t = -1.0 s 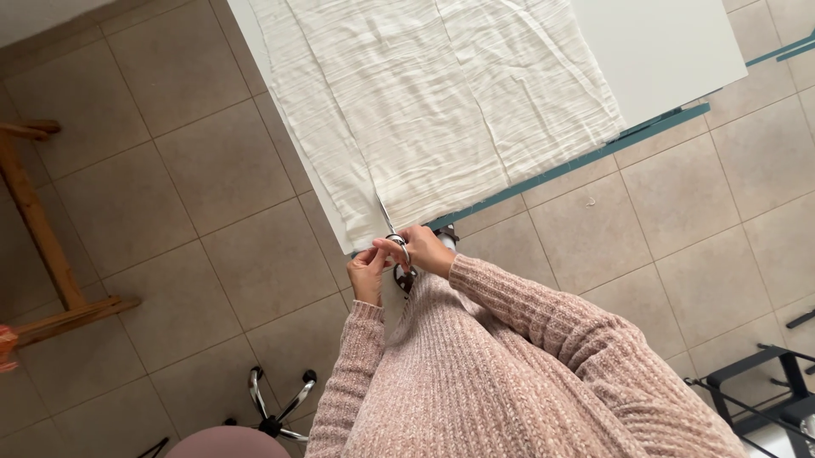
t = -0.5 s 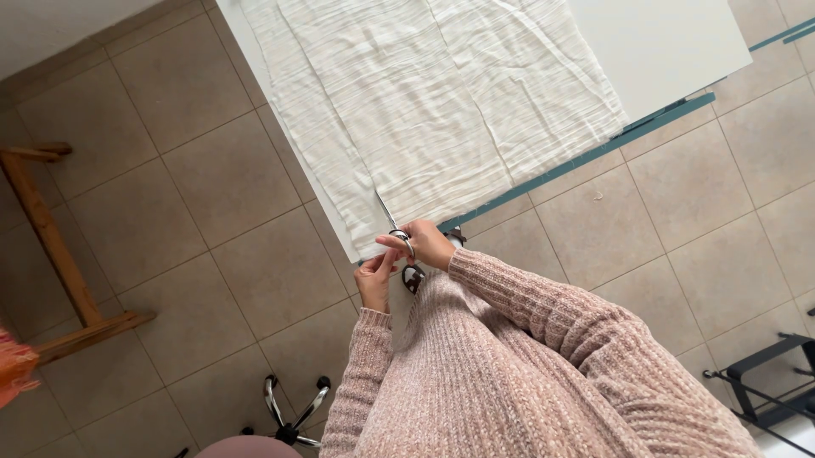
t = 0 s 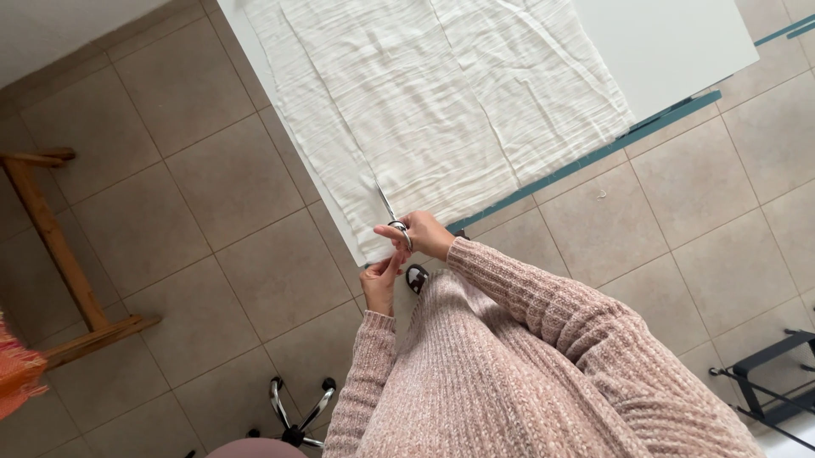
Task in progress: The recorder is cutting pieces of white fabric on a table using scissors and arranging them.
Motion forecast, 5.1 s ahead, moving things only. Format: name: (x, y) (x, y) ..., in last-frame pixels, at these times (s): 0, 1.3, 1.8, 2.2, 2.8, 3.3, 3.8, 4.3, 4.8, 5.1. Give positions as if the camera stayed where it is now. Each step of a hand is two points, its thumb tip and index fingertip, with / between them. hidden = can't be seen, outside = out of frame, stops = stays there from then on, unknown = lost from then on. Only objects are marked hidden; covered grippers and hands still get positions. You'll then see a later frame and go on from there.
metal scissors: (395, 220) (398, 224) (414, 230) (413, 229) (414, 217) (413, 211) (414, 198) (413, 189) (407, 175) (410, 174)
left hand: (402, 252)/(400, 255) (390, 285)/(397, 275) (417, 274)/(427, 267) (423, 278)/(434, 271) (426, 286)/(440, 275) (426, 291)/(440, 281) (427, 293)/(440, 284) (431, 294)/(443, 286) (432, 296)/(445, 287) (423, 237)/(432, 225)
right hand: (375, 232)/(396, 247) (378, 235)/(396, 251) (397, 252)/(413, 259) (399, 249)/(417, 260) (396, 234)/(414, 249) (395, 226)/(413, 240) (397, 213)/(415, 227) (393, 203)/(411, 217) (389, 190)/(409, 204) (389, 190)/(409, 204)

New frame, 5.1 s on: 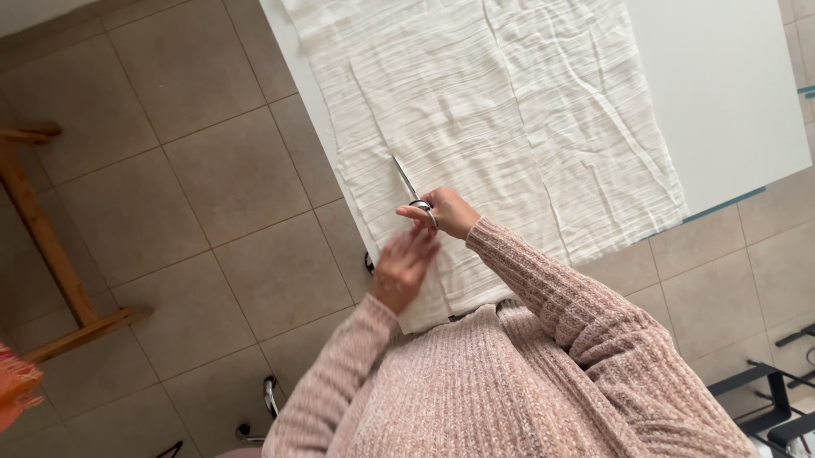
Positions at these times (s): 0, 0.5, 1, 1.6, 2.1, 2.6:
metal scissors: (416, 197) (413, 194) (415, 188) (415, 174) (415, 160) (413, 150)
left hand: (434, 257)/(443, 244) (435, 261)/(446, 243) (437, 261)/(450, 244) (443, 261)/(456, 245) stops
right hand: (398, 214)/(418, 226) (398, 211)/(417, 223) (399, 207)/(418, 217) (395, 191)/(415, 203) (396, 177)/(416, 189) (391, 166)/(413, 179)

